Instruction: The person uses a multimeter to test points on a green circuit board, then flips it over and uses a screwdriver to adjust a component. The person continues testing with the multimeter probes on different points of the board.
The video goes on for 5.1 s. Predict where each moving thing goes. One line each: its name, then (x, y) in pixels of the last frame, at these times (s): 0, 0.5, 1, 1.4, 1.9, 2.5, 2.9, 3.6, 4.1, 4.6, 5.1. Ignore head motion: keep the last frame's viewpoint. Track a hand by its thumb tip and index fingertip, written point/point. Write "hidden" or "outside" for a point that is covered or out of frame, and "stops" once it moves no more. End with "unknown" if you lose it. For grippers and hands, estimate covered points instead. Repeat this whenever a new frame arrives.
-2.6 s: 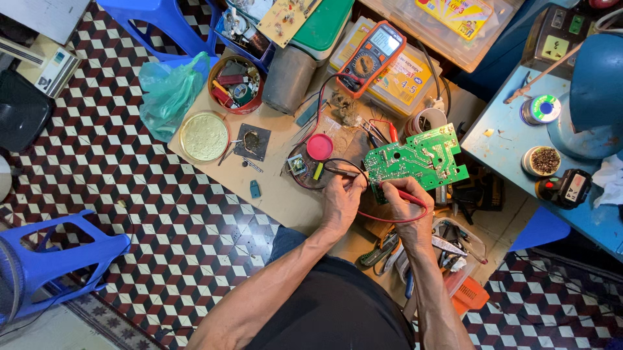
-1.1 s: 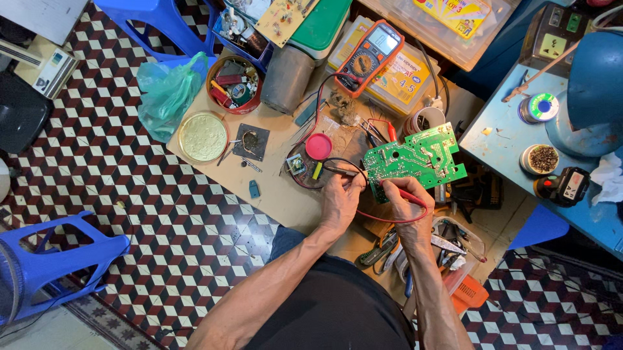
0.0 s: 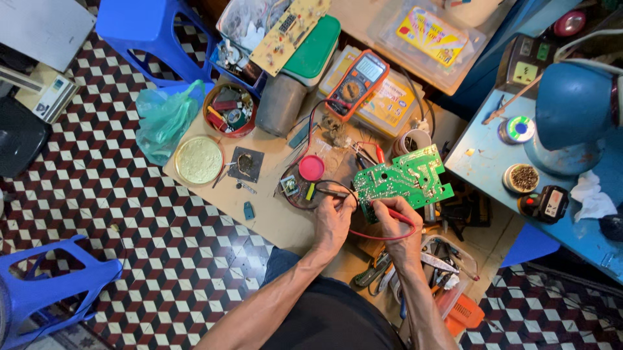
red multimeter probe: (397, 215) (397, 212) (397, 212) (397, 212) (398, 212) (397, 213) (399, 215) (403, 212) (403, 210) (404, 211) (408, 265)
black multimeter probe: (335, 193) (334, 191) (334, 190) (334, 190) (334, 191) (334, 191) (334, 193) (335, 189) (335, 187) (335, 189) (321, 219)
left hand: (352, 196)/(349, 194) (352, 195)/(350, 193) (352, 194)/(349, 192) (352, 193)/(348, 192) (353, 194)/(350, 193) (353, 195)/(349, 194) (353, 195)/(350, 193) (353, 192)/(351, 192) (354, 191)/(352, 191) (355, 190)/(353, 188) (327, 228)/(324, 216)
right hand: (378, 204)/(376, 203) (377, 202)/(374, 201) (377, 201)/(374, 200) (377, 201)/(373, 201) (377, 202)/(374, 202) (378, 202)/(375, 202) (379, 204)/(376, 205) (380, 198)/(376, 200) (382, 196)/(377, 198) (383, 198)/(379, 200) (394, 241)/(393, 236)

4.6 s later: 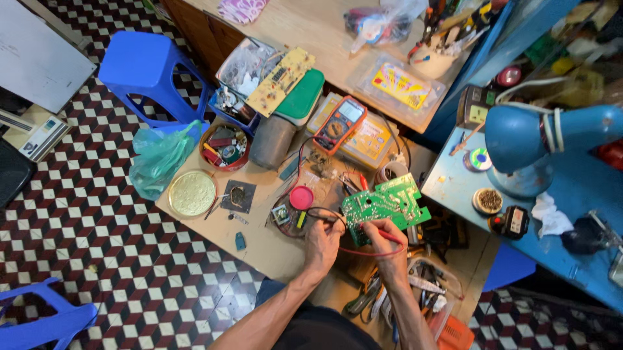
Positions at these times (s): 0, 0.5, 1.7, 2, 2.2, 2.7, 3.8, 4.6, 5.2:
green circuit board with yellow component side: (386, 207) (386, 207) (375, 202) (379, 209) (398, 202) (362, 214) (357, 231) stops
red multimeter probe: (388, 236) (394, 286) hidden hidden hidden hidden hidden hidden hidden
black multimeter probe: (324, 218) (311, 247) (297, 261) (297, 261) (297, 261) (297, 261) (297, 261) (297, 261) (302, 262)
left hand: (343, 218)/(340, 217) (318, 255)/(315, 244) (359, 190)/(367, 180) (361, 193)/(368, 189) (366, 187)/(378, 181) (337, 215)/(341, 215) (295, 205)/(288, 218) (261, 242)/(262, 231) (293, 262)/(298, 251)
right hand: (369, 225)/(365, 226) (380, 264)/(379, 259) (366, 342)/(377, 336) (378, 344)/(385, 341) (374, 339)/(375, 337) (361, 339)/(365, 336) (407, 329)/(417, 329) (384, 292)/(384, 289) (383, 260)/(387, 273)

